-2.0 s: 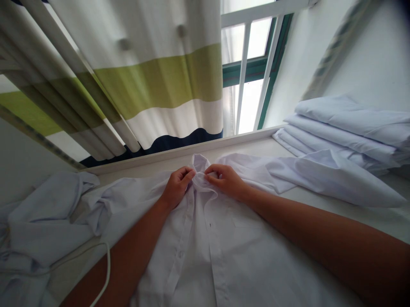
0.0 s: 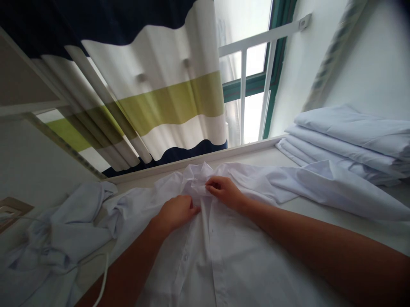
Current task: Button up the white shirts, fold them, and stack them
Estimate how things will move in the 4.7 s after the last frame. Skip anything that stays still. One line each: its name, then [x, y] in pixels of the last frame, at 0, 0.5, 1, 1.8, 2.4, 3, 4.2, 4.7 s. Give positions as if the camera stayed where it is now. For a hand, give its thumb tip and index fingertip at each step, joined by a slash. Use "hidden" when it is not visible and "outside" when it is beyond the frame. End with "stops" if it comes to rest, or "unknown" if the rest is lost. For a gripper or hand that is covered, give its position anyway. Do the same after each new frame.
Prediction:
left hand: [199, 210]/[191, 214] [197, 208]/[192, 211] [196, 211]/[191, 212] [205, 192]/[202, 197] [202, 194]/[198, 199] stops
right hand: [208, 189]/[206, 191] [207, 184]/[208, 183] [214, 197]/[216, 197] [206, 191]/[210, 192] [205, 196]/[209, 198] [203, 196]/[208, 198] [202, 194]/[205, 199] [202, 195]/[202, 198]

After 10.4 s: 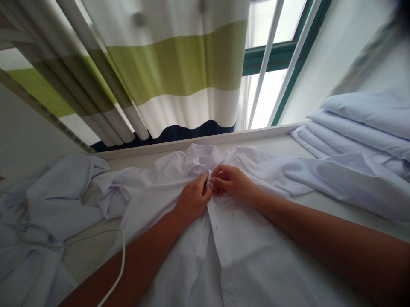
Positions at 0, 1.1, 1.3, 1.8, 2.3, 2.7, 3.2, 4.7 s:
left hand: [210, 186]/[209, 190] [211, 185]/[210, 190] [211, 185]/[210, 191] [210, 182]/[210, 189] [210, 181]/[209, 188] [209, 180]/[208, 188] [211, 180]/[211, 184] [210, 177]/[205, 182]
right hand: [208, 182]/[213, 181] [211, 178]/[213, 178] [210, 179]/[213, 178] [209, 178]/[213, 178] [207, 178]/[212, 180] [208, 180]/[211, 181] [211, 178]/[212, 179] [210, 173]/[215, 184]

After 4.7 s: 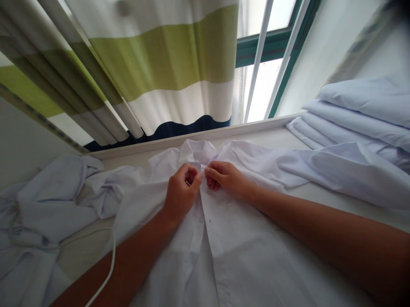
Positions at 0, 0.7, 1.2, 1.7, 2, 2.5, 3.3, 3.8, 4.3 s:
white button-up shirt: [210, 221] [211, 227] [211, 217] [208, 206] [206, 203] [219, 209] [216, 208] [205, 209] [204, 207]
left hand: [203, 173]/[198, 178] [202, 229]/[198, 233] [196, 199]/[191, 200] [212, 197]/[203, 197] [204, 191]/[202, 198] [212, 214]/[206, 214] [205, 197]/[200, 198] stops
right hand: [203, 169]/[209, 179] [216, 224]/[203, 214] [213, 223]/[209, 222] [208, 192]/[205, 190] [205, 192]/[204, 192] [221, 202]/[218, 200] [216, 198]/[215, 195] [202, 199]/[202, 196] [203, 195]/[205, 195]

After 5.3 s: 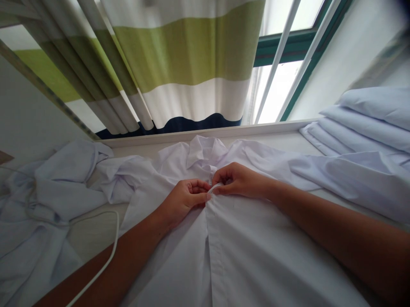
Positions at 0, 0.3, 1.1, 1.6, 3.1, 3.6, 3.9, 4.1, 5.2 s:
left hand: [217, 196]/[213, 189] [217, 196]/[215, 188] [215, 197]/[216, 182] [214, 196]/[216, 182] [214, 197]/[216, 174] [213, 197]/[215, 173] [214, 196]/[216, 174] [215, 197]/[216, 174] [210, 196]/[211, 199]

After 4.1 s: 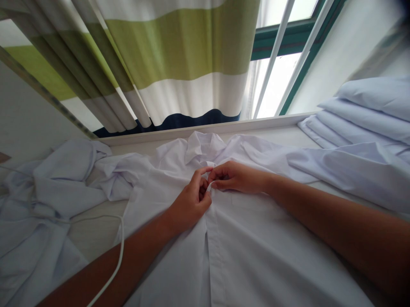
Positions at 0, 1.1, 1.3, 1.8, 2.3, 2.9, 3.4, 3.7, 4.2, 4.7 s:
left hand: [213, 192]/[214, 169] [208, 190]/[209, 194] [210, 189]/[210, 193] [213, 187]/[210, 192] [213, 187]/[210, 193] [212, 188]/[209, 194] [213, 190]/[210, 196] [213, 190]/[211, 197] [216, 195]/[213, 197] [210, 194]/[206, 199]
right hand: [214, 187]/[211, 191] [213, 184]/[212, 187] [213, 185]/[213, 188] [215, 186]/[215, 189] [216, 187]/[214, 187] [216, 188]/[214, 188] [216, 191]/[215, 189] [216, 192]/[216, 190] [220, 194]/[214, 186] [249, 127]/[248, 132]

